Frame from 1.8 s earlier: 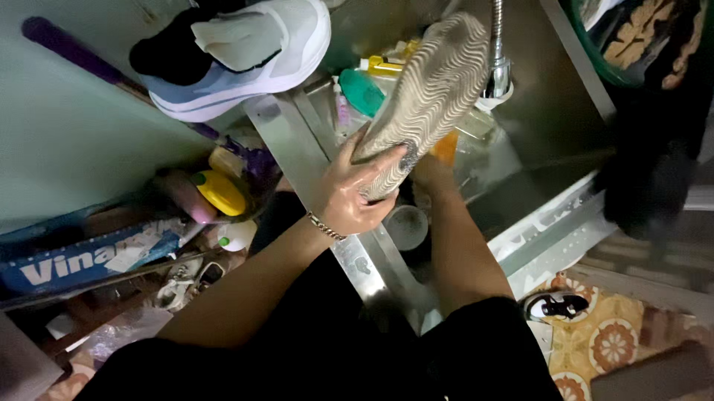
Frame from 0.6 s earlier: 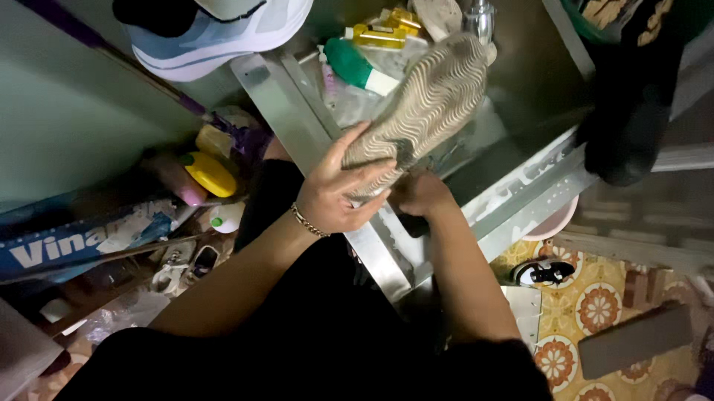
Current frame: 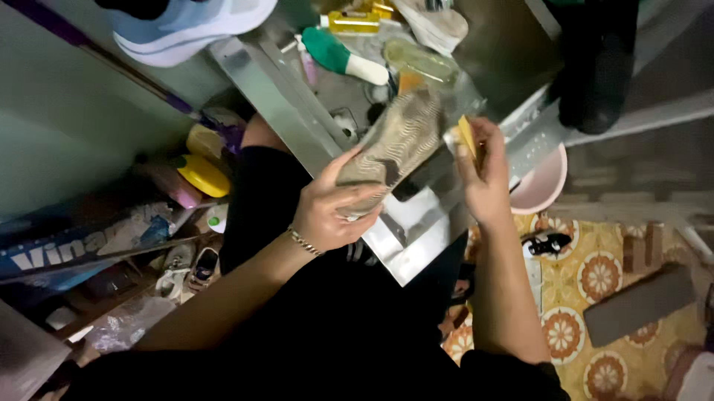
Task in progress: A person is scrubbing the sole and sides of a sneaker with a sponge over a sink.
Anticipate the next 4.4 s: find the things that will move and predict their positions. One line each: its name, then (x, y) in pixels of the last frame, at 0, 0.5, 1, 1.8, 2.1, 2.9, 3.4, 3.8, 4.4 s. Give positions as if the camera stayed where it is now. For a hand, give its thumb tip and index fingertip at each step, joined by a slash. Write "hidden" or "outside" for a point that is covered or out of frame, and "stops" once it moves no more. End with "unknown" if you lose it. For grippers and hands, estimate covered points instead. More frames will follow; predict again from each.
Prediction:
white sneaker with wavy tread sole: (394, 147) (424, 175) (420, 171) (424, 174) (425, 173) (415, 176) (422, 182) (420, 180) (416, 178)
yellow scrubbing sponge: (464, 139) (451, 190) (440, 186) (457, 190) (452, 200) (468, 175) (458, 188) (425, 206) (400, 215)
left hand: (379, 203)/(386, 188) (415, 225)/(422, 209) (412, 220)/(417, 206) (414, 219)/(424, 208) (415, 221)/(425, 209) (406, 228)/(408, 216) (407, 236)/(414, 219) (402, 234)/(397, 178) (396, 231)/(393, 179)
right hand: (464, 143)/(471, 118) (440, 202)/(443, 183) (428, 196)/(432, 183) (445, 196)/(483, 153) (439, 202)/(445, 181) (464, 169)/(470, 154) (449, 199)/(460, 164) (441, 187)/(438, 193) (418, 185)/(413, 203)

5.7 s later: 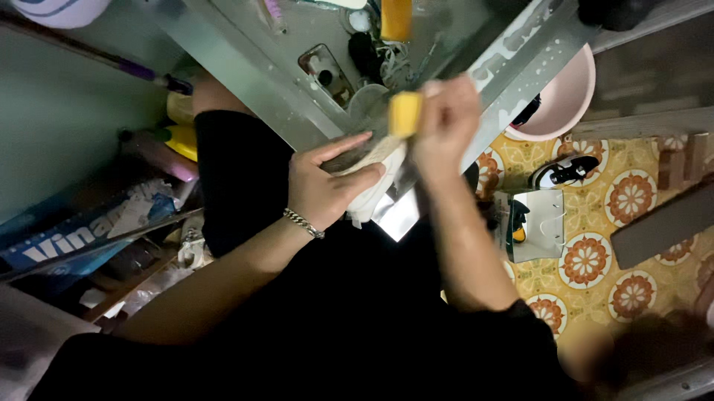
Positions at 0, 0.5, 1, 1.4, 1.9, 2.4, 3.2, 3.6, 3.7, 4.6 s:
yellow scrubbing sponge: (405, 115) (397, 132) (437, 137) (419, 141) (409, 143) (441, 144) (410, 132) (426, 121) (438, 128) (418, 139)
left hand: (390, 165)/(371, 135) (392, 165)/(368, 138) (378, 168)/(386, 134) (380, 172)/(385, 132) (373, 174)/(383, 130) (376, 176)/(382, 133) (370, 171)/(378, 128) (375, 171)/(380, 129) (374, 175)/(381, 130) (371, 176)/(376, 133)
right hand: (435, 85)/(427, 109) (426, 108)/(410, 116) (419, 148)/(444, 108) (403, 151)/(411, 127) (391, 149)/(404, 146) (428, 158)/(468, 116) (401, 136)/(405, 114) (417, 128)/(436, 101) (421, 131)/(442, 103) (402, 144)/(414, 117)

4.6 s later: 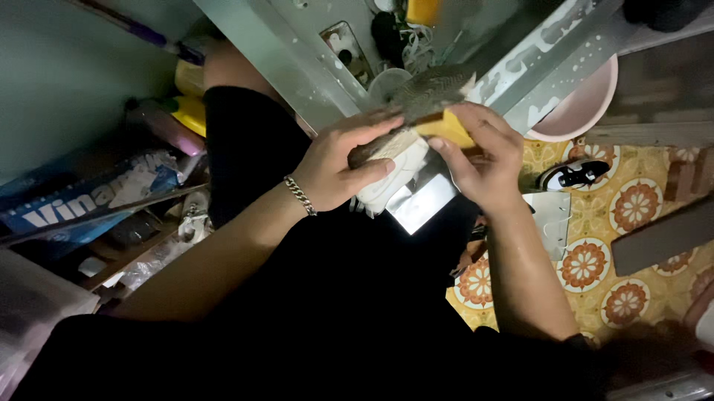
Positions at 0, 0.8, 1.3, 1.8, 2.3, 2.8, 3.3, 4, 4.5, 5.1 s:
yellow scrubbing sponge: (445, 128) (426, 121) (420, 125) (417, 124) (439, 109) (444, 105) (426, 119) (448, 108) (432, 115) (423, 127)
left hand: (392, 163)/(401, 118) (389, 164)/(402, 120) (396, 162)/(401, 121) (402, 163)/(404, 122) (398, 165)/(403, 121) (397, 174)/(377, 90) (393, 178)/(378, 97) (393, 175)/(369, 88) (395, 172)/(371, 89) (396, 177)/(379, 94)
right hand: (428, 132)/(443, 104) (415, 130)/(433, 107) (407, 129)/(423, 107) (402, 132)/(423, 106) (423, 114)/(437, 91) (431, 113)/(439, 91) (406, 129)/(417, 106) (394, 132)/(400, 110) (416, 120)/(414, 108) (413, 136)/(410, 115)

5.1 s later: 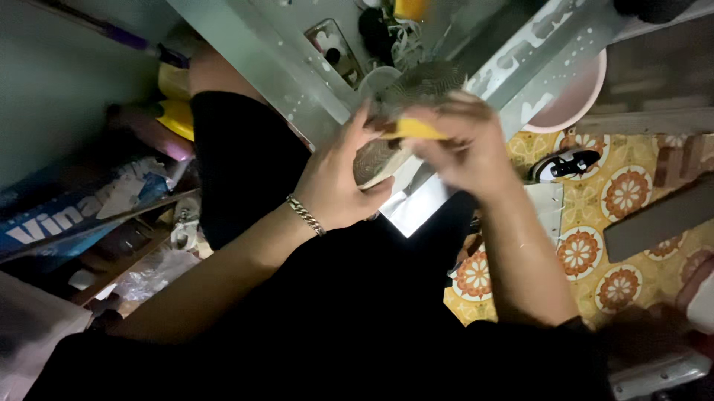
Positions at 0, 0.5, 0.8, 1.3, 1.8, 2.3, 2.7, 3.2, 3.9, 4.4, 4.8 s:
white sneaker with wavy tread sole: (404, 139) (407, 132) (409, 132) (405, 132) (403, 132) (376, 120) (298, 52) (277, 49) outside (365, 79) (378, 76)
yellow scrubbing sponge: (416, 130) (441, 123) (456, 114) (445, 117) (424, 129) (534, 83) (436, 33) (454, 41) (480, 53) (389, 90) (410, 99)
left hand: (391, 182)/(370, 99) (390, 175)/(375, 92) (390, 176)/(375, 96) (389, 176)/(377, 101) (391, 174)/(381, 104) (345, 122)/(337, 79) (223, 48)/(234, 23) (202, 75)/(206, 52) (281, 104)/(265, 119) (341, 108)/(325, 74) (388, 179)/(370, 137)
right hand: (406, 140)/(402, 119) (412, 132)/(424, 114) (401, 140)/(410, 117) (418, 126)/(436, 100) (432, 119)/(450, 96) (518, 80)/(556, 65) (420, 69)/(444, 32) (363, 116)/(370, 104) (480, 57)/(482, 28) (415, 78)/(405, 77) (432, 74)/(433, 94)

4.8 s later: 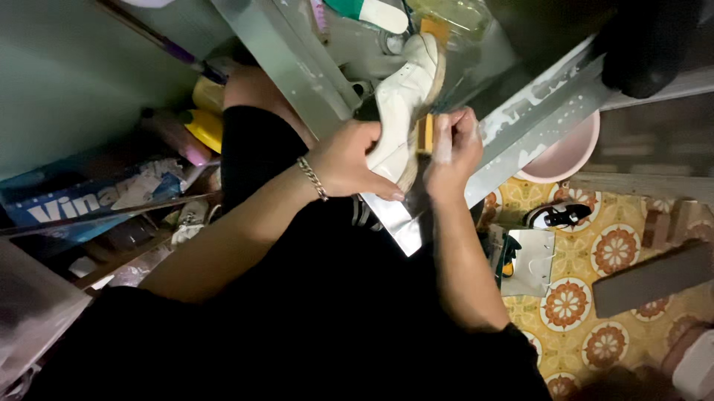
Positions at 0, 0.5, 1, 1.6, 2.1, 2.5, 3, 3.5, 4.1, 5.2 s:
yellow scrubbing sponge: (425, 134) (408, 159) (397, 175) (424, 149) (398, 172) (430, 134) (433, 130) (420, 145) (432, 132) (427, 134)
left hand: (400, 198)/(388, 161) (402, 193)/(390, 160) (409, 186)/(398, 160) (409, 193)/(393, 156) (405, 191)/(393, 160) (401, 192)/(393, 159) (394, 192)/(388, 158) (397, 195)/(394, 161) (394, 191)/(384, 163) (390, 183)/(384, 161)
right hand: (446, 116)/(445, 132) (426, 124)/(427, 144) (404, 136)/(411, 163) (446, 114)/(445, 139) (424, 118)/(427, 148) (454, 103)/(451, 128) (451, 102)/(453, 121) (445, 108)/(441, 134) (454, 98)/(453, 119) (452, 102)/(452, 124)

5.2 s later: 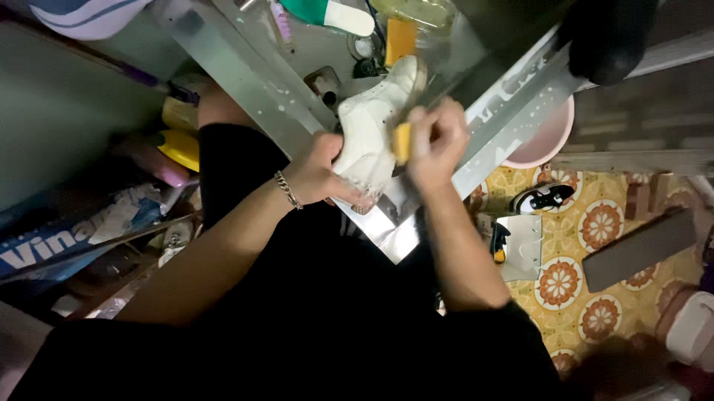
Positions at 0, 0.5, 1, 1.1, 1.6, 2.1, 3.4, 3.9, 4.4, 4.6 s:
white sneaker with wavy tread sole: (374, 131) (373, 138) (373, 140) (373, 142) (377, 145) (374, 146) (384, 147) (376, 150) (373, 152) (379, 153)
yellow scrubbing sponge: (402, 143) (410, 126) (400, 140) (412, 120) (411, 136) (389, 161) (431, 120) (396, 163) (406, 136) (431, 126)
left hand: (369, 196)/(361, 173) (364, 196)/(362, 168) (366, 207)/(358, 181) (365, 200)/(368, 175) (367, 201)/(359, 177) (355, 203)/(349, 182) (358, 201)/(359, 178) (354, 204)/(353, 183) (356, 198)/(361, 174) (350, 200)/(354, 177)
right hand: (423, 109)/(425, 131) (425, 90)/(435, 112) (411, 103)/(418, 127) (428, 82)/(440, 111) (416, 99)/(424, 121) (378, 127)/(402, 145) (440, 86)/(447, 103) (396, 129)/(406, 149) (421, 99)/(423, 123) (448, 91)/(449, 116)

